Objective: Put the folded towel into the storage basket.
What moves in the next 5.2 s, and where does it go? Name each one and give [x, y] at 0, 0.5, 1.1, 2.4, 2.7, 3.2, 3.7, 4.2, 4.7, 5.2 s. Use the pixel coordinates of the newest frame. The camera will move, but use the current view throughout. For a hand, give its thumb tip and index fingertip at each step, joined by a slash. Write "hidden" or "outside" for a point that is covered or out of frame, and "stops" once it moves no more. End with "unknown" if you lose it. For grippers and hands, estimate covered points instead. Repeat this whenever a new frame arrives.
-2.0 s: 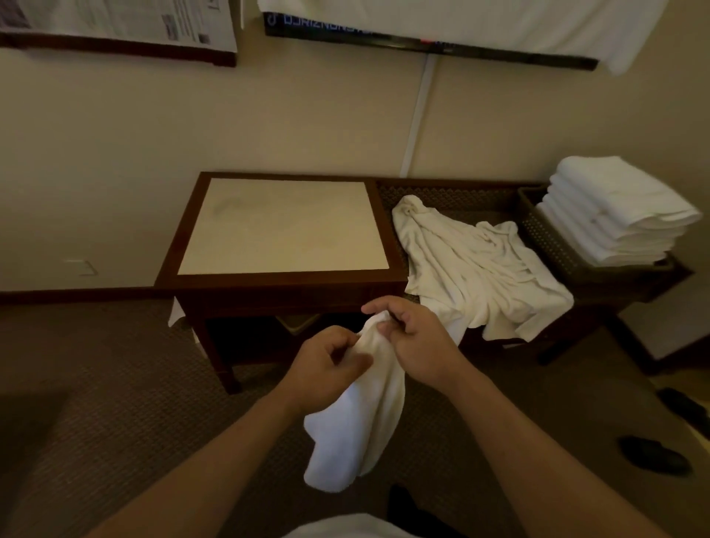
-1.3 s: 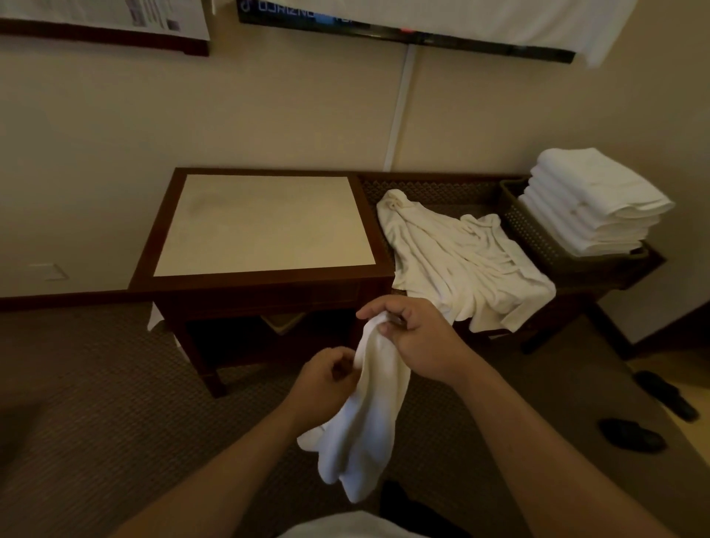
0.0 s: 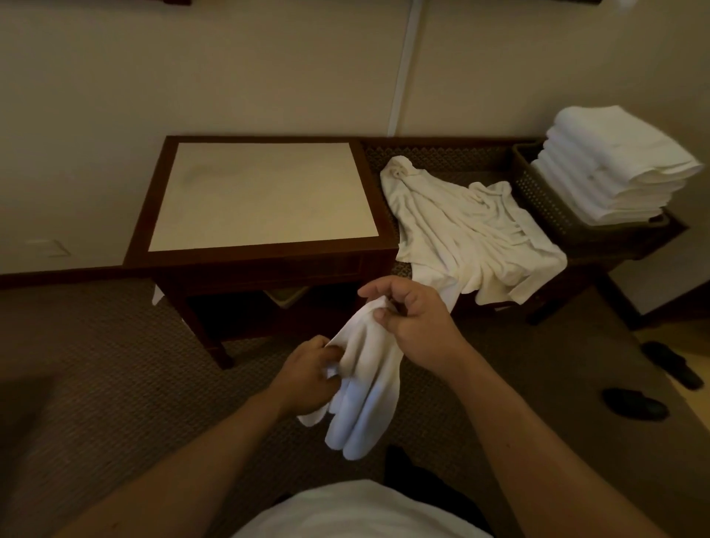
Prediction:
white towel: [363, 383] [356, 372] [384, 314] [345, 272] [319, 266] [303, 185] [304, 194] [282, 178] [263, 193] [261, 197]
left hand: [342, 374]/[348, 363] [324, 363]/[315, 373] [299, 305]/[302, 312] [260, 244]/[257, 240] [230, 221]/[240, 223] [254, 109]/[243, 122] [272, 126]/[263, 133] [243, 120]/[242, 134] [199, 132]/[191, 135] [200, 146]/[186, 134]
right hand: [377, 311]/[361, 292] [399, 278]/[386, 250] [461, 225]/[458, 203] [442, 179]/[436, 172] [435, 192]/[435, 183] [396, 117]/[392, 114] [372, 134]/[373, 137] [279, 139]/[287, 131] [278, 138]/[290, 130] [249, 147]/[259, 137]

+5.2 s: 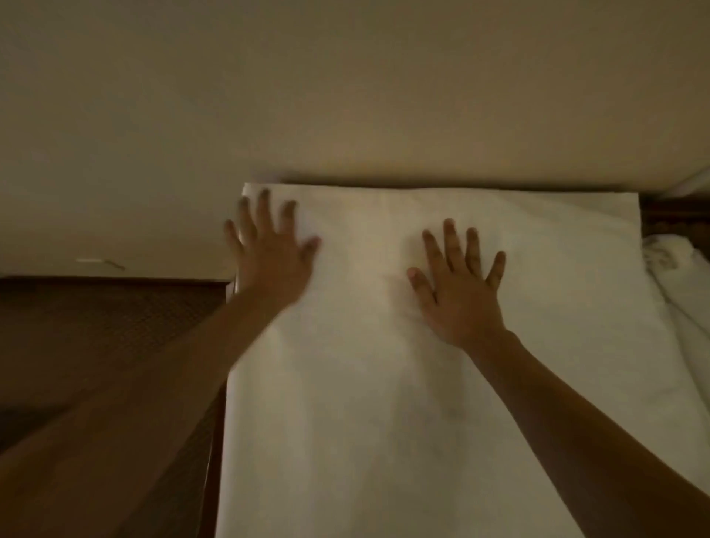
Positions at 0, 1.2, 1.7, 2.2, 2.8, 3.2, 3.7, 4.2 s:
white towel: [438, 410] [458, 449] [474, 476] [474, 486] [461, 459] [464, 464] [468, 465] [486, 491]
left hand: [314, 240]/[287, 206] outside/[504, 491] outside/[639, 519] outside/[641, 518] outside/[643, 520] outside/[640, 518] outside/[638, 516] outside
right hand: [416, 269]/[431, 230] [705, 537]/[700, 513] outside outside outside outside outside outside

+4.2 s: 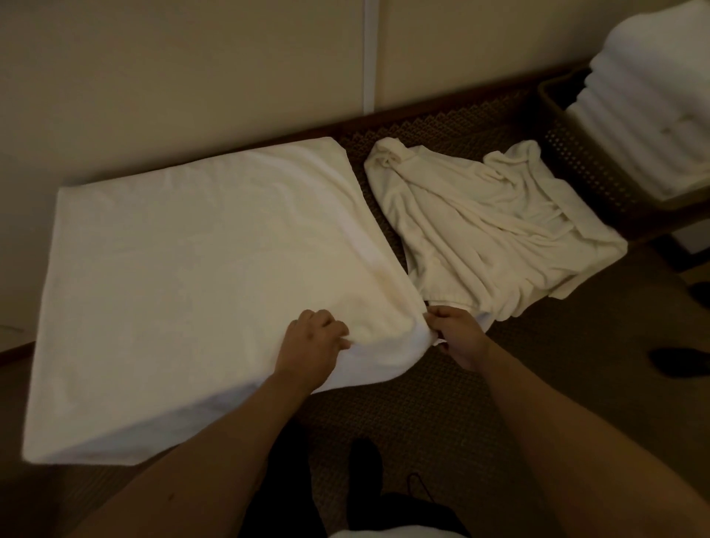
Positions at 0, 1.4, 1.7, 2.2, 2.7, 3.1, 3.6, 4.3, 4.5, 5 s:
white towel: [220, 294] [223, 289] [224, 291] [224, 289] [222, 292] [220, 293] [225, 281] [232, 279] [234, 277] [222, 289]
left hand: [345, 339]/[339, 340] [297, 359]/[293, 348] [265, 360]/[268, 362] [249, 373]/[255, 373] [248, 376]/[255, 371] [230, 378]/[241, 368] [127, 386]/[89, 394] outside [6, 429]/[3, 434] outside
right hand: [423, 315]/[416, 321] [417, 314]/[412, 316] [422, 309]/[425, 308] [424, 307]/[423, 305] [424, 301]/[421, 306] [428, 300]/[422, 308] [307, 321]/[308, 284] [284, 329]/[287, 293] [286, 327]/[290, 292] [268, 338]/[265, 304]

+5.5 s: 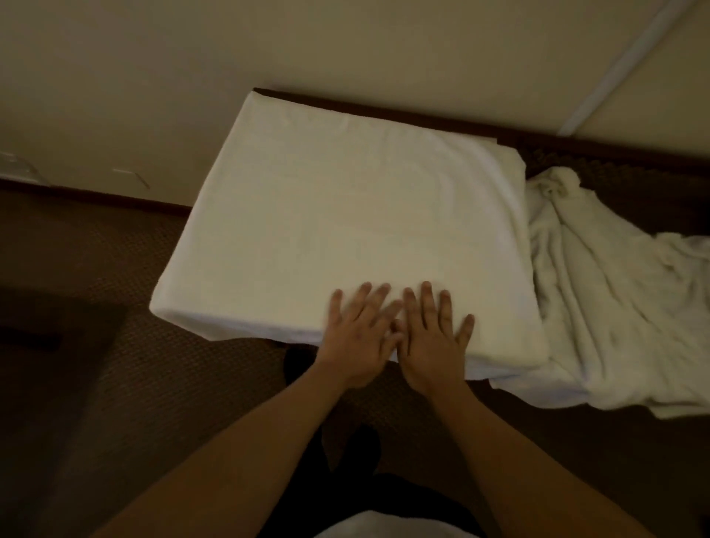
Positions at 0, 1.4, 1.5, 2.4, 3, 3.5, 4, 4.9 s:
white towel: [366, 238] [373, 221] [374, 217] [386, 209] [395, 206] [365, 216] [340, 210] [329, 191]
left hand: [394, 335]/[393, 306] [420, 155]/[417, 132] [420, 150]/[416, 125] [425, 134]/[418, 113] [346, 123]/[334, 103] [294, 104]/[282, 84] [245, 113]/[239, 123] [367, 46]/[370, 37]
right hand: [401, 324]/[413, 289] [530, 181]/[530, 188] [528, 177]/[527, 185] [537, 133]/[544, 133] [449, 137]/[465, 122] [351, 142]/[364, 146] [197, 201]/[210, 197] [369, 146]/[355, 161]

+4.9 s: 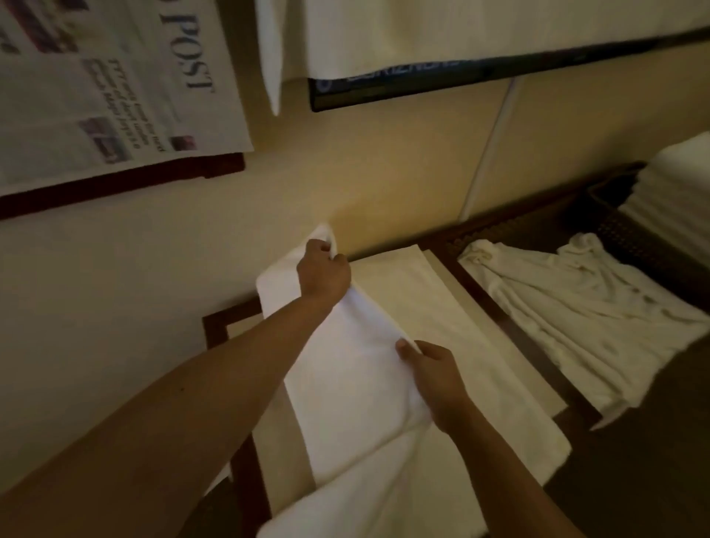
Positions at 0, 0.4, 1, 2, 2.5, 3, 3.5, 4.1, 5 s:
white towel: [383, 399] [412, 361] [408, 354] [430, 377] [457, 403] [523, 466] [484, 434] [486, 424] [472, 425]
left hand: [335, 257]/[328, 246] [426, 269]/[421, 261] [329, 270]/[317, 267] [398, 348]/[380, 326] [425, 486]/[388, 456] outside outside outside/[437, 529] outside
right hand: [399, 342]/[393, 361] [464, 331]/[474, 348] [432, 249]/[435, 257] [417, 304]/[414, 280] [499, 429]/[499, 404] [603, 518]/[589, 500] [592, 501]/[582, 497] [592, 460]/[583, 461] [585, 458]/[581, 466]

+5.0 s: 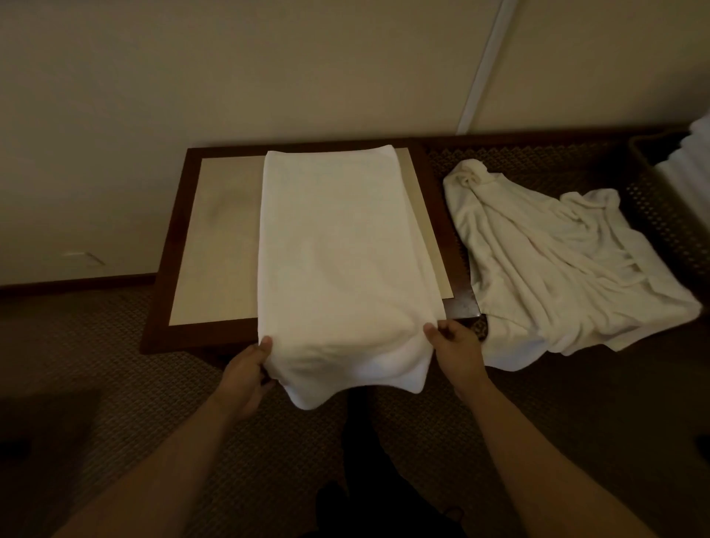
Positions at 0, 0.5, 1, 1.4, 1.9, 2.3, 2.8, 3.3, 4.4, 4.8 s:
white towel: [344, 270] [346, 270] [346, 260] [342, 260] [343, 254] [338, 250] [341, 240] [331, 232] [336, 251] [337, 259]
left hand: [267, 338]/[276, 340] [279, 342]/[261, 346] [276, 307]/[264, 312] [268, 274]/[262, 286] [282, 244]/[263, 256] [279, 242]/[260, 224] [308, 187]/[289, 170] [298, 146]/[276, 143] [247, 325]/[247, 318] [258, 346]/[264, 343]
right hand: [428, 324]/[424, 331] [439, 334]/[436, 340] [427, 298]/[435, 313] [419, 277]/[424, 294] [412, 245]/[419, 262] [400, 240]/[411, 219] [372, 181]/[384, 162] [349, 137]/[363, 141] [427, 290]/[425, 288] [422, 320]/[431, 328]

